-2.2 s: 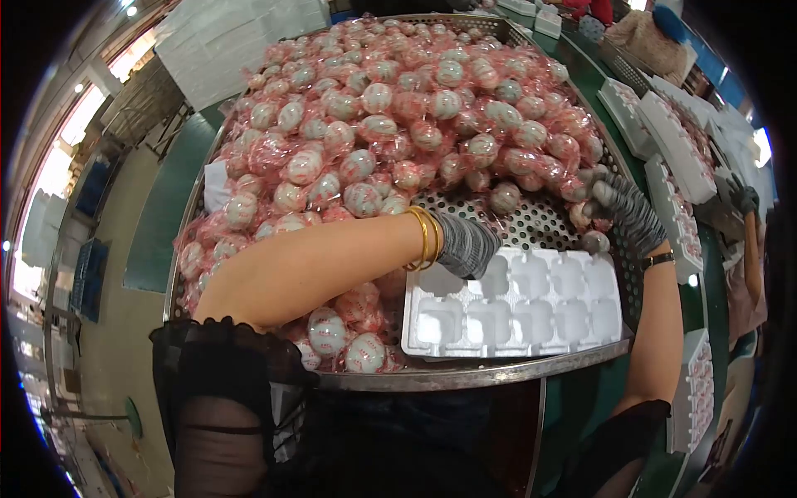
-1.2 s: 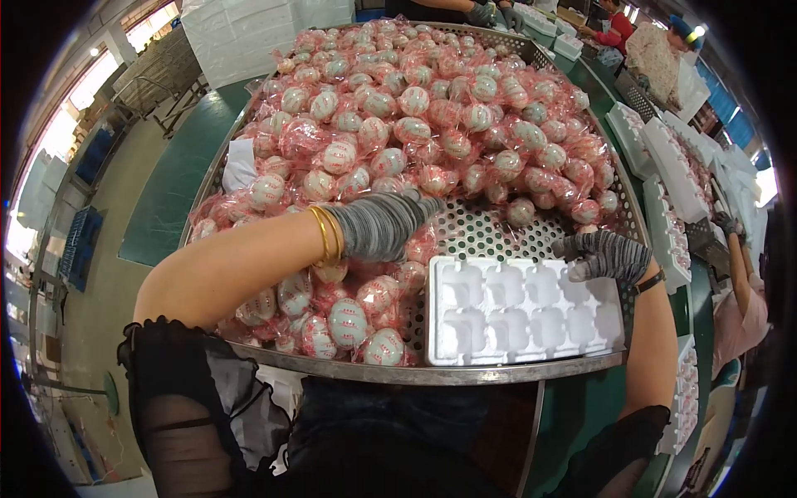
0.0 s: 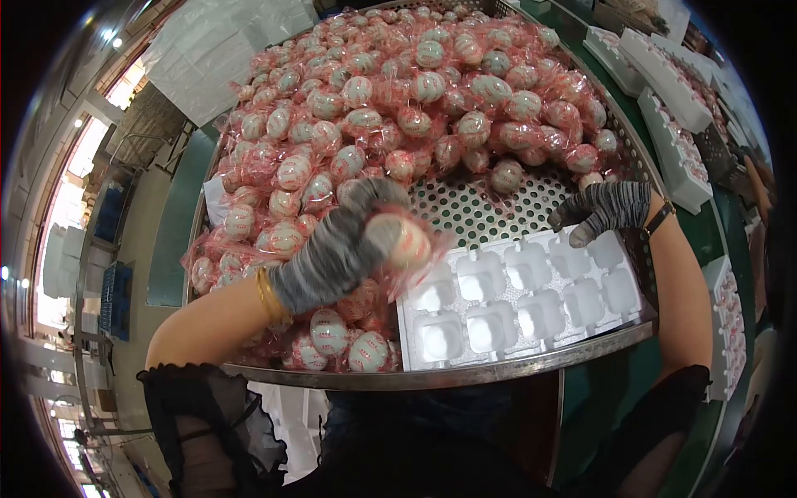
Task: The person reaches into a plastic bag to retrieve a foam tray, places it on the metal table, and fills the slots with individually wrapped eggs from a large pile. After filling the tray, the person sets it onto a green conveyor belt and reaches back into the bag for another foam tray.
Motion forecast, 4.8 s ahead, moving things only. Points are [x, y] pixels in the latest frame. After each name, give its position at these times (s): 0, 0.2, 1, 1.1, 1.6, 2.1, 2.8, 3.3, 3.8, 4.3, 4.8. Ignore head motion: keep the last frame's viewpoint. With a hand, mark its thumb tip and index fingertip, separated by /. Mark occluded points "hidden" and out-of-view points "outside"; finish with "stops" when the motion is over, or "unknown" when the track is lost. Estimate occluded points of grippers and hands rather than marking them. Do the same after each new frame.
egg in red-printed wrapper: [401, 240] [422, 272] [438, 299] [437, 305] [441, 292] [443, 295] [446, 300] [436, 295] stops
egg in red-printed wrapper: hidden [394, 205] [394, 205] [394, 205] [394, 205] [394, 205] [394, 205] [406, 208] [419, 211] [439, 223] [474, 239]
left hand: [390, 234]/[393, 206] [422, 280]/[420, 248] [427, 295]/[462, 285] [426, 292]/[459, 287] [433, 308]/[464, 283] [425, 301]/[458, 299] [444, 298]/[446, 285] [395, 229]/[404, 200] [421, 225]/[419, 203] [439, 243]/[432, 198] [485, 244]/[478, 191]

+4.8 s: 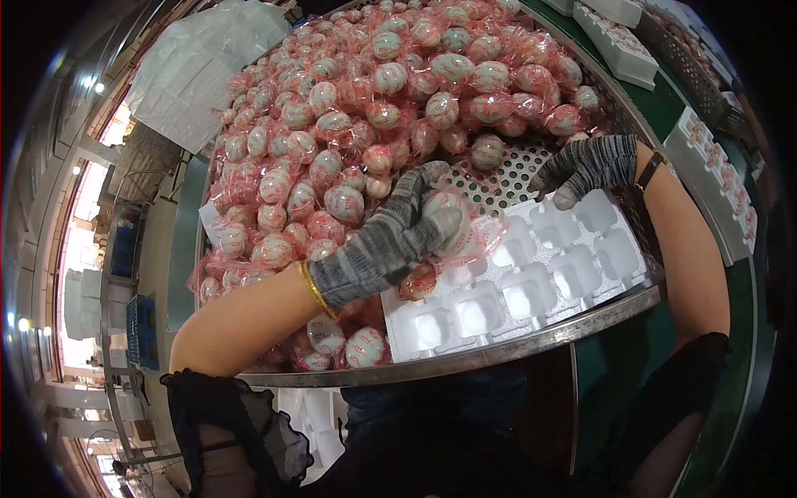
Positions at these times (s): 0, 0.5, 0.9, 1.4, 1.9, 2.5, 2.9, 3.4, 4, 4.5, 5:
white foam egg tray: [513, 274] [515, 274] [515, 274] [516, 275] [512, 272] [512, 268] [515, 276] [515, 276] [502, 287] [510, 281] [510, 284]
egg in red-printed wrapper: [446, 222] [462, 235] [458, 257] [465, 266] stops
egg in red-printed wrapper: hidden hidden hidden hidden [424, 221] [476, 182] [490, 195] [485, 215] [504, 245] [512, 253] [512, 253]
egg in red-printed wrapper: [487, 152] [487, 152] [487, 152] [487, 152] [487, 152] [487, 152] [487, 152] [487, 152] [487, 152] [487, 152] [523, 181]
left hand: [453, 226]/[444, 172] [467, 254]/[459, 217] [448, 265]/[459, 234] [465, 270]/[466, 253] [424, 219]/[431, 202] [461, 167]/[472, 160] [458, 202]/[467, 197] [436, 291]/[435, 215] [384, 405]/[419, 347] [375, 395]/[418, 366] [376, 387]/[422, 369]

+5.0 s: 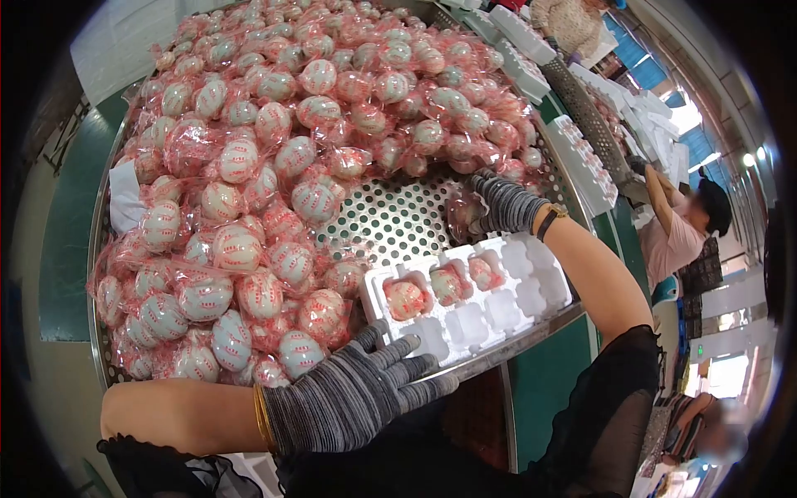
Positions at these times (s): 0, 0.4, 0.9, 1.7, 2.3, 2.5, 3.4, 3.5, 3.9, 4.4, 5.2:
egg in red-printed wrapper: [467, 213] [543, 242] [520, 258] [517, 262] stops
egg in red-printed wrapper: [509, 171] [509, 171] [509, 171] [509, 171] [509, 171] [509, 178] [578, 232] [560, 253] [548, 259] [537, 263] [541, 256]
egg in red-printed wrapper: hidden hidden hidden hidden hidden hidden [442, 240] [442, 240] [442, 240] [442, 240] [416, 187]
left hand: [407, 405]/[451, 377] [400, 418]/[443, 381] [397, 421]/[443, 379] [404, 423]/[454, 380] [404, 423]/[456, 379] [405, 425]/[458, 380] [402, 428]/[457, 381] [402, 429]/[456, 382] [405, 429]/[456, 380] [407, 423]/[456, 380] [402, 427]/[432, 405]
right hand: [474, 229]/[468, 189] [549, 266]/[546, 211] [529, 274]/[518, 240] [520, 270]/[519, 260] [504, 186]/[515, 157] [511, 196]/[518, 165] [586, 248]/[577, 214] [565, 263]/[565, 235] [559, 266]/[562, 247] [540, 260]/[539, 250] [422, 201]/[425, 176]

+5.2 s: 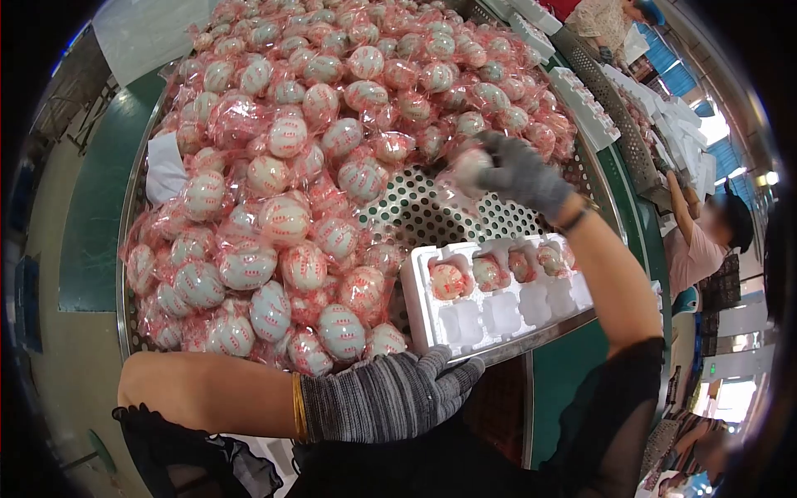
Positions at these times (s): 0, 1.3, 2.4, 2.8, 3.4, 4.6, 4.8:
white foam egg tray: [501, 291] [490, 268] [509, 264] [506, 266] [509, 270] [496, 267] [504, 266]
egg in red-printed wrapper: [471, 172] [444, 293] [446, 284] stops
egg in red-printed wrapper: [556, 212] [556, 212] [556, 212] [552, 209] [551, 242] [482, 289] [486, 287]
left hand: [433, 404]/[463, 385] [429, 388]/[471, 371] stops
right hand: [466, 188]/[468, 165] [466, 272]/[454, 258] [557, 201]/[564, 193] [554, 214]/[558, 205] [567, 253]/[547, 214] [494, 287]/[481, 274] [521, 217]/[516, 210]

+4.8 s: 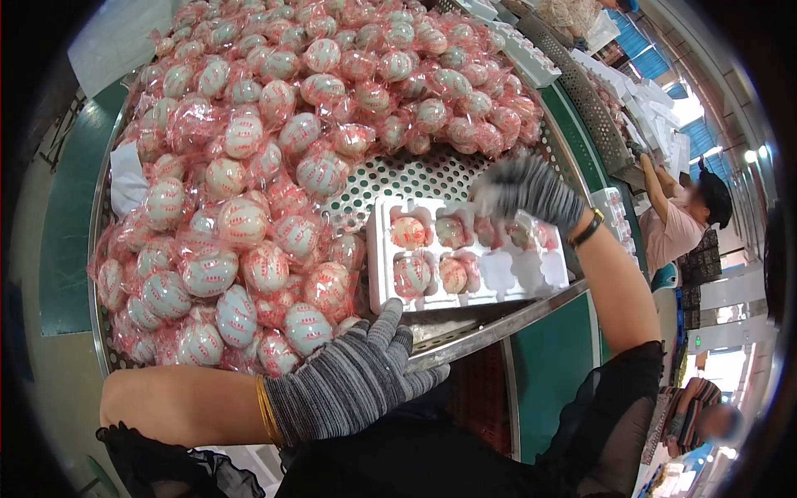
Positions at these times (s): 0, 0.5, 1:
egg in red-printed wrapper: [517, 177] [523, 188] [511, 265]
right hand: [487, 202]/[481, 196] [523, 188]/[529, 174] [513, 281]/[515, 238]

